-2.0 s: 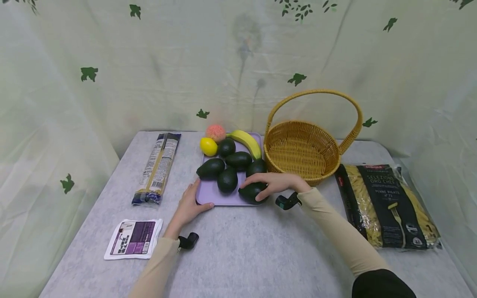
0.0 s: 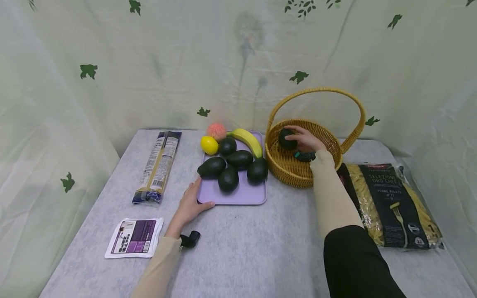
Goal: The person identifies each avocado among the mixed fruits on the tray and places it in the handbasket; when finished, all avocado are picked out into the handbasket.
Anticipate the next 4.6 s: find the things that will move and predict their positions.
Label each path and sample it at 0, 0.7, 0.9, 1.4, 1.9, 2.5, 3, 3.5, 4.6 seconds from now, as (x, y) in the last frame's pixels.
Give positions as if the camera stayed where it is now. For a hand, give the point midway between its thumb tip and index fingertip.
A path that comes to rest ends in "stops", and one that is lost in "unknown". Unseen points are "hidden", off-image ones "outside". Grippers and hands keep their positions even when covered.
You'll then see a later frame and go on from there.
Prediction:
dark green avocado: (288, 139) (281, 146) stops
dark green avocado: (257, 171) (257, 171) (257, 171) (257, 171) (257, 171) (257, 171) (254, 171) (255, 171) (296, 139)
right hand: (278, 132) (272, 135) (276, 135) (288, 127) (273, 146) (247, 167) (241, 169) (243, 170) (288, 136)

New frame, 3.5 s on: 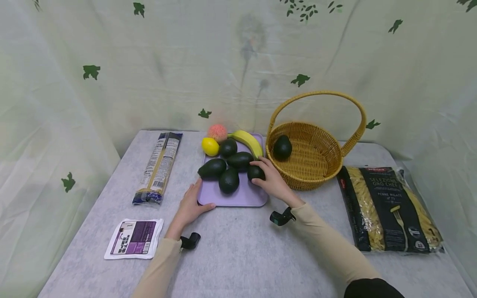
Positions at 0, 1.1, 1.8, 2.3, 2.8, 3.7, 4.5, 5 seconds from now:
dark green avocado: (256, 173) (297, 141) (303, 139) (299, 147) stops
right hand: (244, 171) (289, 138) (294, 135) (290, 142) (294, 139) (283, 141) (234, 172) (217, 178)

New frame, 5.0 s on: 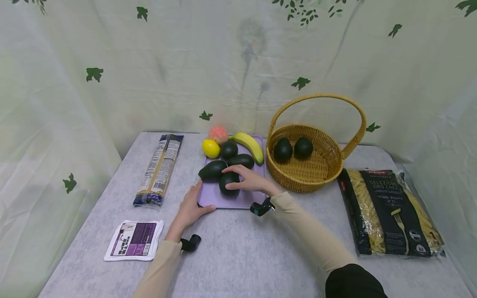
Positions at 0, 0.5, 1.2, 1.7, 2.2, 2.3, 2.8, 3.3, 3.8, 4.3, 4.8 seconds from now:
dark green avocado: (229, 184) (233, 184) (272, 164) (303, 154) (319, 147) (320, 147) (323, 150) (320, 158) stops
right hand: (218, 179) (222, 182) (263, 160) (297, 149) (311, 142) (313, 141) (312, 146) (310, 154) (309, 148) (274, 153) (228, 163)

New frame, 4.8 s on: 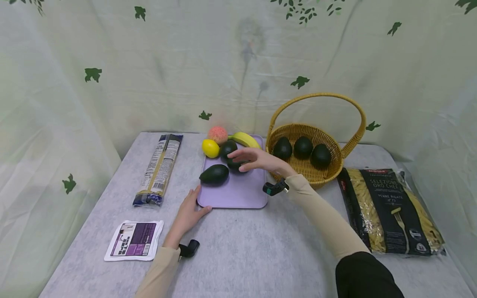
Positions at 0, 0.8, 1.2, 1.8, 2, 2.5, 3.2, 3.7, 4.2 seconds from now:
dark green avocado: (215, 175) (213, 175) (211, 175) (250, 156) (272, 150) (305, 148) (290, 163) (286, 166) (286, 167)
left hand: (199, 195) (198, 195) (198, 195) (201, 191) (204, 188) stops
right hand: (228, 162) (203, 179) (201, 178) (238, 151) (260, 145) (296, 139) (279, 156) (279, 161) (274, 147)

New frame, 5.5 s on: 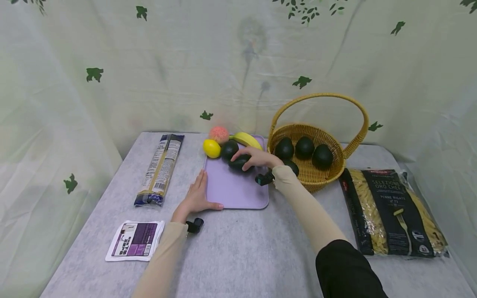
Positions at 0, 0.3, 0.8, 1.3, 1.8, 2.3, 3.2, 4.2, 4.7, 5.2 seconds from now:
dark green avocado: (241, 163) (240, 163) (250, 155) (284, 151) (311, 152) (313, 162) (308, 169) stops
right hand: (231, 165) (230, 165) (239, 151) (276, 145) (305, 146) (303, 155) (303, 153) (237, 148) (226, 146) (220, 144)

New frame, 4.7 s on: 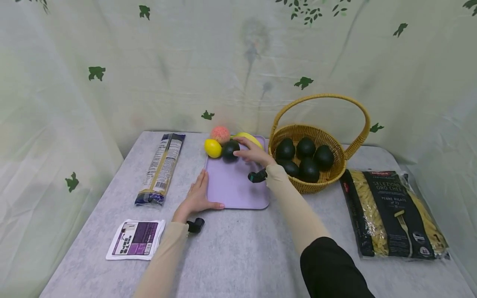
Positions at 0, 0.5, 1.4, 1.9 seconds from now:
dark green avocado: (230, 151) (231, 151) (244, 146) (304, 156)
right hand: (227, 146) (221, 144) (238, 141) (300, 150)

